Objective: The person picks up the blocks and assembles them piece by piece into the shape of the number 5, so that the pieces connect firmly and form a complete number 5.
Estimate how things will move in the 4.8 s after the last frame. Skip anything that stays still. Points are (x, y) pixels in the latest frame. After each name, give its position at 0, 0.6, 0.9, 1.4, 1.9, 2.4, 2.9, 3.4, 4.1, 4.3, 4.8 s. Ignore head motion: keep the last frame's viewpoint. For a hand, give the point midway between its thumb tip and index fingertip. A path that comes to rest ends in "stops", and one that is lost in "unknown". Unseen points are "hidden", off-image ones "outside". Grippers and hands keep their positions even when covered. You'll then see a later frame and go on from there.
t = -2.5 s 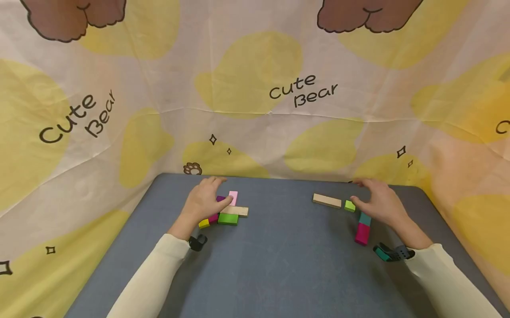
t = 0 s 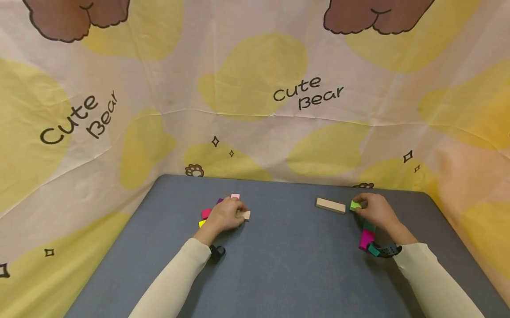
small lime green cube: (355, 206) (324, 193) (308, 195) (296, 201) stops
long natural wood block: (239, 215) (240, 215) (240, 214) (240, 214) (240, 214) (250, 210) (266, 204) (275, 201) (280, 203) stops
left hand: (242, 215) (243, 215) (243, 215) (243, 216) (244, 216) (254, 210) (270, 205) (280, 202) (285, 203) stops
right hand: (351, 206) (321, 194) (306, 195) (293, 201) stops

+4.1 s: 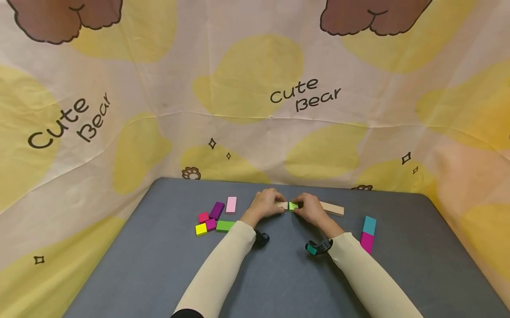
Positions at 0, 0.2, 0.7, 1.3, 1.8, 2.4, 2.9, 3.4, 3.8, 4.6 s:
light pink block: (231, 205) (231, 205) (231, 205) (231, 205) (231, 205) (231, 205) (235, 205) (243, 205) (254, 206) (258, 207)
left hand: (283, 206) (284, 206) (285, 205) (276, 200) (252, 201) (238, 204) (235, 205) (243, 206) (254, 207) (259, 208)

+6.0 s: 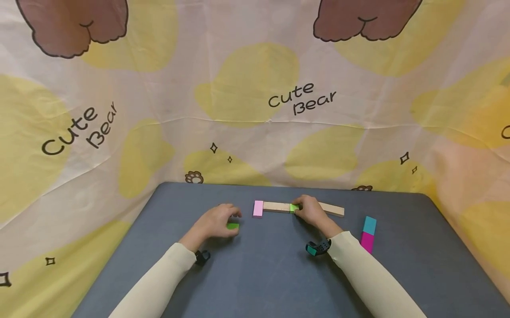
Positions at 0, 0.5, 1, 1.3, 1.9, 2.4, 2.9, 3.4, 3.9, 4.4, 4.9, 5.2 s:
green rectangular block: (231, 227) (230, 228) (230, 228) (230, 228) (237, 227) (246, 226) (249, 226) (248, 229) (252, 227) (254, 226) stops
left hand: (236, 224) (232, 229) (230, 230) (230, 229) (237, 228) (245, 226) (248, 226) (244, 228) (248, 228) (251, 227) stops

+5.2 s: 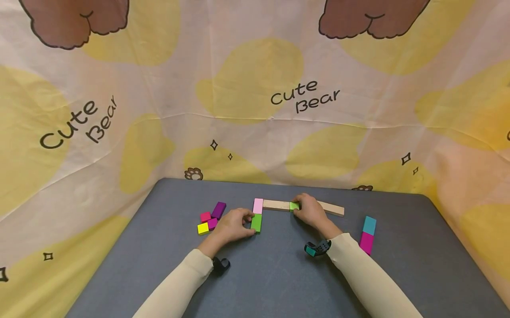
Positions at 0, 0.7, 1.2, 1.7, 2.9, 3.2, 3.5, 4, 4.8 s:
long natural wood block: (331, 208) (331, 208) (331, 208) (327, 208) (323, 210) (317, 214) (301, 220) (281, 227) (273, 230)
right hand: (290, 207) (290, 207) (300, 203) (317, 206) (322, 210) (315, 214) (299, 221) (279, 227) (271, 229)

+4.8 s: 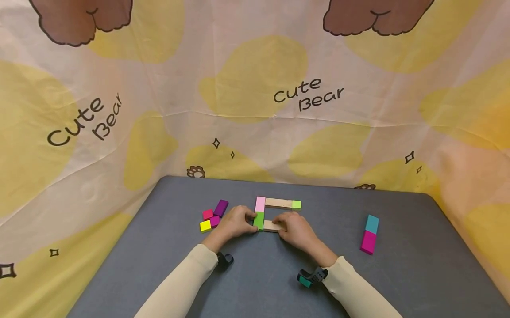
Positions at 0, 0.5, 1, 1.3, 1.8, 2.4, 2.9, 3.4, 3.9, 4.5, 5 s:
teal rectangular block: (372, 224) (372, 224) (372, 224) (372, 224) (372, 224) (372, 224) (372, 224) (372, 224) (370, 219) (369, 220) (360, 214)
right hand: (274, 227) (273, 228) (272, 223) (277, 220) (294, 215) (326, 212) (349, 211) (359, 215) (361, 218) (361, 219) (353, 211)

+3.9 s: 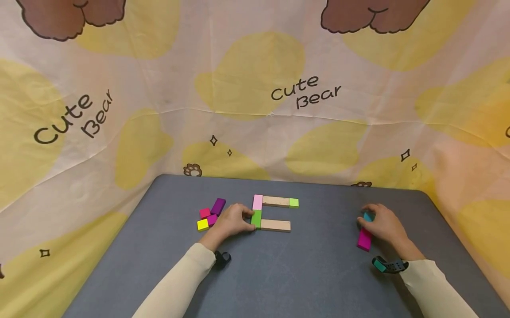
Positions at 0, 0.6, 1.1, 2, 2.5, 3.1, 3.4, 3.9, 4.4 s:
teal rectangular block: (368, 218) (367, 219) (358, 213) (316, 225) (304, 230) (298, 232) stops
right hand: (358, 217) (358, 217) (350, 210) (308, 224) (296, 228) (290, 232) (289, 232) (292, 234) (295, 235)

